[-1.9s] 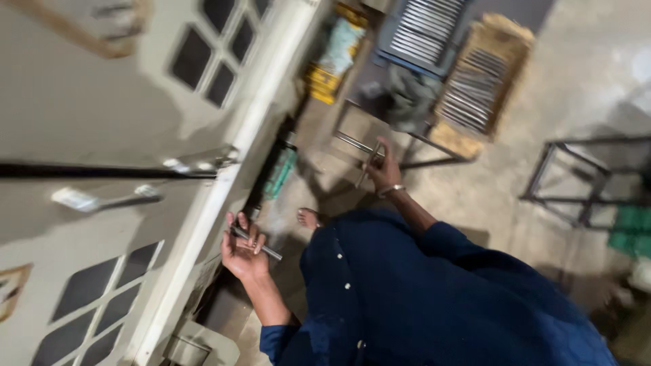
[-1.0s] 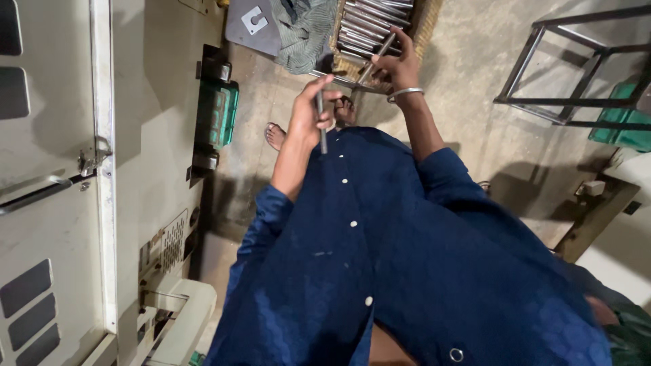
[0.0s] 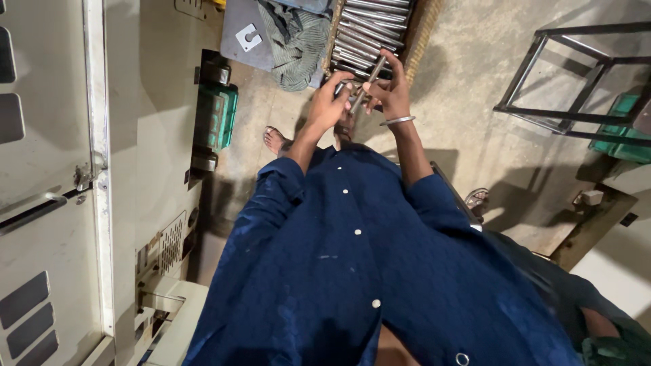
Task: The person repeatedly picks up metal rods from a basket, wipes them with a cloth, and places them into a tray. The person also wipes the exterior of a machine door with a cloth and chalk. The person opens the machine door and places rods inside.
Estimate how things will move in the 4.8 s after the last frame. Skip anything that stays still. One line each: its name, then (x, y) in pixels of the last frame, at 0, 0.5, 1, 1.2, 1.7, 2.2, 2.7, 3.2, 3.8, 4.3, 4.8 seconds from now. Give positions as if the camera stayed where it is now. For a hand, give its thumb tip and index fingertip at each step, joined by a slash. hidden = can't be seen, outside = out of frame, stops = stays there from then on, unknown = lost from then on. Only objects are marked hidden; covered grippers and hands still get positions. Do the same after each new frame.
dull steel rod: (368, 83) (364, 82) (363, 79) (363, 75) (362, 73) (362, 73) (370, 72) (374, 72) (373, 71) stops
dark steel rod: (340, 91) (338, 91) (338, 87) (341, 86) (340, 84) (341, 84) (341, 84) (327, 88) (327, 88) (327, 89) (263, 136)
left hand: (356, 80)/(359, 66) (353, 80)/(352, 61) (351, 85)/(347, 63) (355, 83)/(350, 58) (353, 83)/(351, 58) (353, 84)/(351, 60) (353, 89)/(358, 60) (343, 93)/(348, 54) (340, 95)/(346, 49) (339, 97)/(345, 49) (251, 104)/(262, 96)
right hand: (363, 82)/(383, 44) (358, 81)/(377, 39) (359, 81)/(373, 42) (358, 76)/(374, 38) (356, 73)/(375, 34) (358, 72)/(377, 34) (366, 69)/(389, 36) (369, 65)/(402, 35) (368, 64)/(401, 33) (366, 63)/(398, 30) (365, 59)/(390, 27)

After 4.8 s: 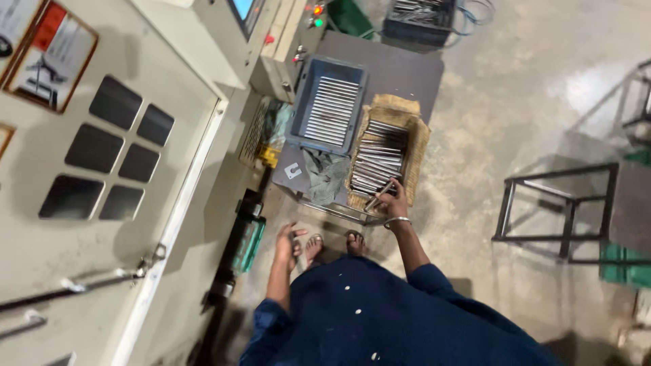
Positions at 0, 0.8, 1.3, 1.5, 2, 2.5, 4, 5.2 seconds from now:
dull steel rod: (379, 196) (298, 223) (218, 262) (202, 290) (199, 332) (237, 324) outside (298, 363)
dark steel rod: (294, 247) (256, 280) (204, 319) (210, 331) (218, 330) (265, 319) (334, 362) (325, 353)
left hand: (289, 220)/(296, 216) (233, 255)/(236, 249) (177, 309)/(185, 299) (183, 333)/(192, 321) (191, 345)/(197, 333) (243, 335)/(247, 326) outside outside
right hand: (375, 190)/(391, 172) (295, 222)/(292, 200) (217, 265)/(203, 241) (200, 293)/(177, 277) (198, 335)/(169, 342) (238, 326)/(207, 338) outside (301, 365)/outside

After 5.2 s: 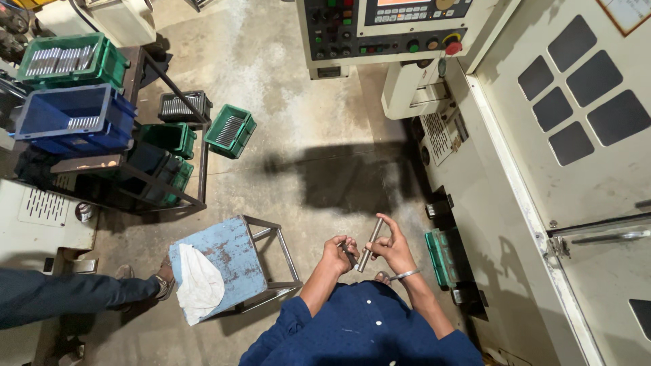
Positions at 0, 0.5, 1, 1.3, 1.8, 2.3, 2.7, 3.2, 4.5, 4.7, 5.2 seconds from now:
dull steel rod: (370, 245) (365, 249) (362, 250) (357, 250) (334, 252) (311, 254) (296, 256) (307, 255) (475, 261) (556, 260) hidden
dark steel rod: (348, 254) (346, 257) (342, 259) (338, 260) (318, 265) (299, 269) (290, 273) (299, 273) (363, 257) (421, 244) (617, 202)
sliding machine door with one orange label: (600, 97) (600, 97) (600, 97) (600, 97) (600, 97) (600, 97) (600, 97) (600, 97) (600, 97) (600, 97) (621, 59)
left hand: (346, 232)/(350, 236) (343, 235)/(347, 238) (338, 236)/(341, 239) (333, 237)/(337, 240) (310, 241)/(316, 242) (290, 245)/(295, 246) (276, 250)/(282, 249) (285, 249)/(291, 248) (372, 230)/(375, 235) (439, 217)/(444, 217) outside
right hand: (368, 246)/(378, 216) (365, 250)/(373, 220) (360, 251)/(369, 222) (355, 252)/(363, 222) (334, 252)/(336, 222) (310, 254)/(311, 224) (295, 257)/(293, 227) (306, 256)/(303, 226) (474, 258)/(509, 254) (545, 254)/(607, 262) (537, 234)/(567, 225)

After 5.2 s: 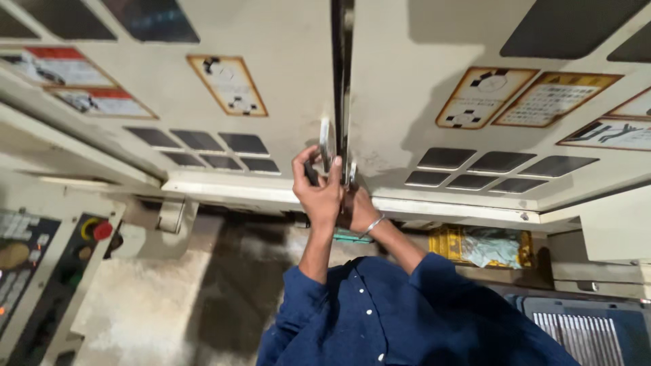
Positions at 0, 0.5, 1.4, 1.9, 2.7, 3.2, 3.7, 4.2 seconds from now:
dark steel rod: (311, 175) (307, 172) (178, 177) (147, 189) (136, 191) (133, 194) (132, 200) (133, 203)
sliding machine door with one orange label: (183, 102) (176, 94) (141, 140) (145, 145) (36, 99) stops
sliding machine door with two orange labels: (503, 122) (506, 134) (565, 185) (559, 195) hidden hidden hidden hidden
left hand: (336, 161)/(314, 150) (322, 170)/(315, 161) (170, 155)/(161, 157) (113, 171)/(124, 168) (136, 184)/(154, 184) (137, 189)/(155, 189) (137, 193)/(154, 192) (136, 196)/(152, 195)
right hand: (329, 211)/(327, 188) (349, 198)/(345, 182) (491, 200)/(525, 179) (514, 226)/(548, 208) (269, 70)/(272, 75) (264, 77)/(272, 78) (250, 88)/(262, 85) (241, 95)/(256, 88)

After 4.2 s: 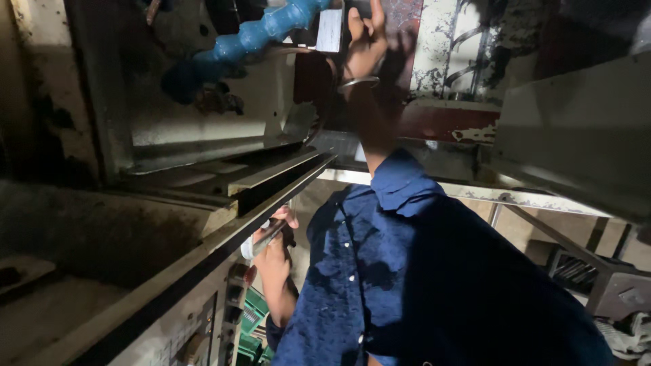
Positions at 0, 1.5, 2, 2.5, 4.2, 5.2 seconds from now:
dark steel rod: (267, 237) outside (649, 271) outside hidden hidden
shiny machined steel rod: hidden hidden hidden hidden (579, 169) (572, 157)
left hand: (272, 233)/(280, 214) outside unknown
right hand: (355, 8)/outside outside (645, 272)/(647, 264) outside outside (628, 196)/outside

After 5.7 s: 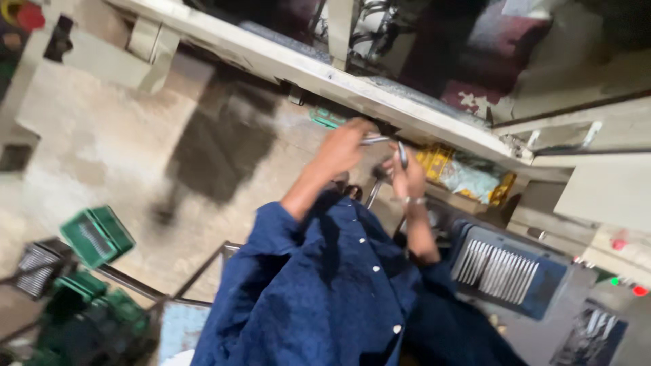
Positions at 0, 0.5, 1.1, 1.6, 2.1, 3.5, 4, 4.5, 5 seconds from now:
sliding machine door with two orange labels: (590, 122) (590, 122) (599, 120) (588, 140) (551, 111) (361, 5) (361, 5) (361, 5) hidden
shiny machined steel rod: (402, 156) (601, 192) hidden hidden hidden (357, 230) (342, 292) (362, 305) (345, 251)
shiny machined steel rod: (373, 140) hidden hidden hidden hidden (355, 224) (341, 287) (361, 291) (339, 244)
small slotted metal gauge plate: hidden hidden hidden hidden hidden hidden hidden (415, 207) (324, 220)
right hand: (396, 155)/(393, 145) (597, 174)/(607, 163) (642, 120)/outside (636, 125)/(642, 130) (531, 119)/(534, 114) (363, 222)/(356, 217) (337, 287)/(331, 283) (354, 300)/(347, 298) (337, 248)/(328, 255)

